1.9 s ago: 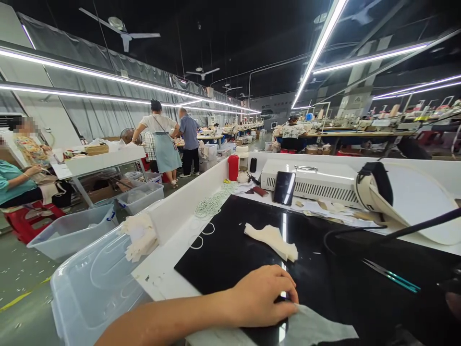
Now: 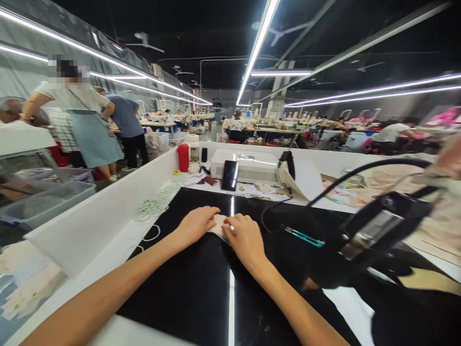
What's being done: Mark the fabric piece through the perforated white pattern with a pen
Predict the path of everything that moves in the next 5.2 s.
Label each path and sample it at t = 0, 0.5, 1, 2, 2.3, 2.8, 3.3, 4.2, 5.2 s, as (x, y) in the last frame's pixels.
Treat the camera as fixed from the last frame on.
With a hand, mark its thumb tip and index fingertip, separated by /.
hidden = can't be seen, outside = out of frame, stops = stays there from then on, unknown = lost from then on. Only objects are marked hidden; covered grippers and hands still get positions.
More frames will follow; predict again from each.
perforated white pattern: (353, 309) (353, 309) (350, 332) (248, 312) (241, 295) (253, 306) (254, 308) (256, 310) (259, 308)
clear plastic pen: (380, 276) (380, 276) (380, 276) (380, 276) (385, 288) (397, 319) outside (265, 302) (281, 291)
left hand: (213, 222)/(220, 212) (215, 224)/(217, 218) (243, 271)/(251, 273) (251, 297)/(239, 298) (231, 280)/(235, 278) (241, 297)/(247, 302) unknown
right hand: (225, 225)/(224, 225) (305, 317)/(296, 307) (351, 336)/(343, 343) (346, 285)/(331, 283) (336, 253)/(329, 249) unknown

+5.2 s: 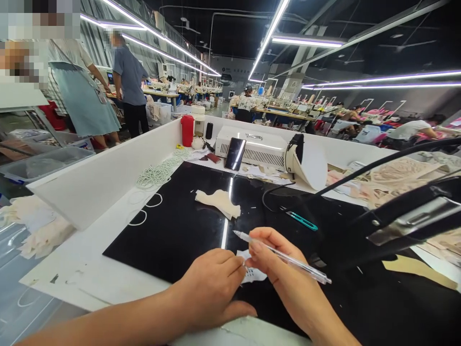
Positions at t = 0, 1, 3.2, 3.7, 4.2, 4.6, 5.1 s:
perforated white pattern: (251, 270) (250, 270) (250, 270) (247, 269) (240, 264) (237, 262) (227, 200)
clear plastic pen: (282, 257) (290, 257) (291, 266) (307, 267) (320, 268) stops
left hand: (260, 320)/(250, 275) (259, 323)/(250, 273) (254, 315)/(247, 274) (240, 277)/(235, 275) (227, 270)/(222, 262) (226, 267)/(223, 266) (220, 197)/(215, 203)
right hand: (252, 237)/(248, 238) (254, 245)/(265, 264) (272, 251)/(273, 263) unknown

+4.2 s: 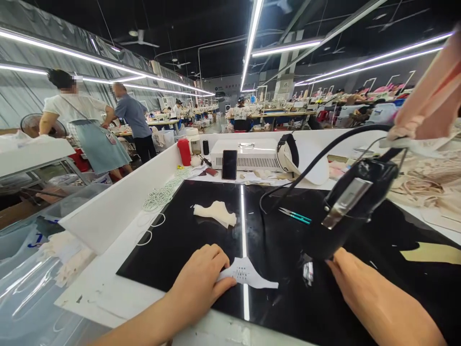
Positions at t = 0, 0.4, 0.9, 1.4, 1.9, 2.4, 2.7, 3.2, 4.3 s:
stack of cream fabric pieces: (215, 212) (215, 212) (215, 212) (215, 212) (219, 217) (217, 217) (209, 226) (210, 234) (221, 251)
perforated white pattern: (243, 273) (238, 270) (221, 210) (220, 211) (221, 211) (219, 211) hidden hidden (225, 247)
left hand: (232, 280)/(226, 272) (229, 277)/(225, 276) (215, 208)/(212, 215) (216, 210)/(211, 210) (216, 212)/(215, 208) (213, 213)/(213, 209) (210, 229)/(214, 219) (213, 229)/(213, 234) (222, 248)/(217, 247)
right hand: (320, 268)/(314, 261) (251, 272)/(249, 273) (227, 212)/(230, 221) (225, 212)/(228, 214) (222, 214)/(227, 212) (219, 215)/(221, 213) (227, 220)/(218, 223) (223, 224)/(215, 227) (229, 248)/(235, 253)

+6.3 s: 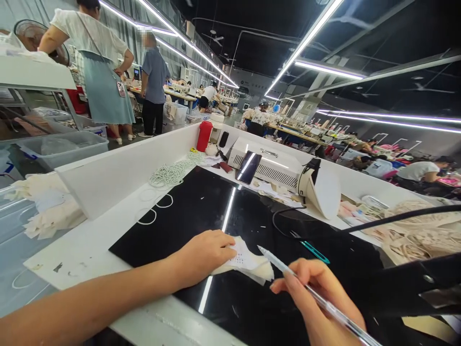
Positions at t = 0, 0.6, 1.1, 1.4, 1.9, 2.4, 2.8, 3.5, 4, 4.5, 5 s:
clear plastic pen: (317, 297) (276, 248) stops
right hand: (280, 257)/(295, 277) (244, 237)/(255, 253) (245, 240)/(256, 257) stops

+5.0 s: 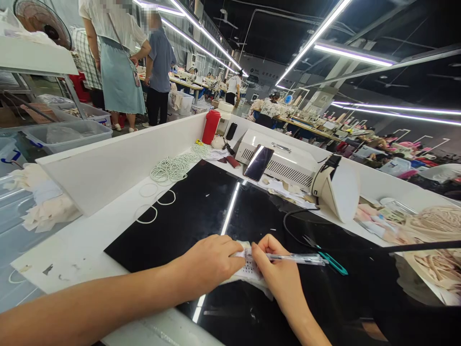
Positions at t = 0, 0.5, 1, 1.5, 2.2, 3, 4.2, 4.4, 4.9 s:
clear plastic pen: (288, 257) (315, 275) (266, 248) (292, 234) (288, 232) (266, 230) (378, 310) (325, 301) (300, 287)
left hand: (236, 263)/(242, 264) (231, 260)/(240, 262) (226, 255)/(235, 257) (226, 256)/(235, 257) (225, 255)/(234, 257) (226, 258)/(234, 258) (233, 261)/(240, 262) (237, 263)/(241, 264) (245, 265)/(245, 266)
right hand: (251, 244)/(261, 261) (273, 234)/(272, 245) (274, 238)/(269, 225) (291, 227)/(288, 225) (287, 230)/(280, 228) (251, 235)/(251, 244) (298, 241)/(305, 264) (270, 254)/(263, 262) (247, 257)/(259, 281)

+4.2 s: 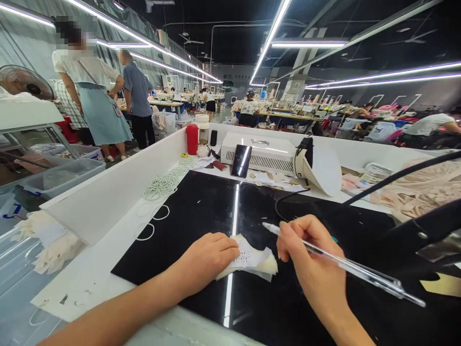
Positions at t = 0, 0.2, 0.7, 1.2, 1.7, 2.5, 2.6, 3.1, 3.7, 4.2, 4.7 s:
clear plastic pen: (339, 261) (299, 266) (286, 262) (265, 260) (257, 256) (292, 258) (325, 255) (293, 245) (297, 255) (292, 255) (296, 255)
left hand: (233, 257)/(240, 256) (237, 257)/(241, 258) (243, 258)/(245, 259) (263, 309)/(243, 262) (262, 307)/(243, 260) (258, 297)/(244, 259) (250, 277)/(244, 259) (239, 265)/(248, 257) stops
right hand: (275, 223)/(287, 241) (253, 240)/(252, 249) (241, 249)/(256, 268) (263, 234)/(265, 228) (261, 234)/(263, 230) (270, 230)/(267, 227) (274, 227)/(270, 226) (260, 241)/(269, 258) (262, 248)/(270, 264) (259, 250)/(268, 263) (263, 248)/(271, 263)

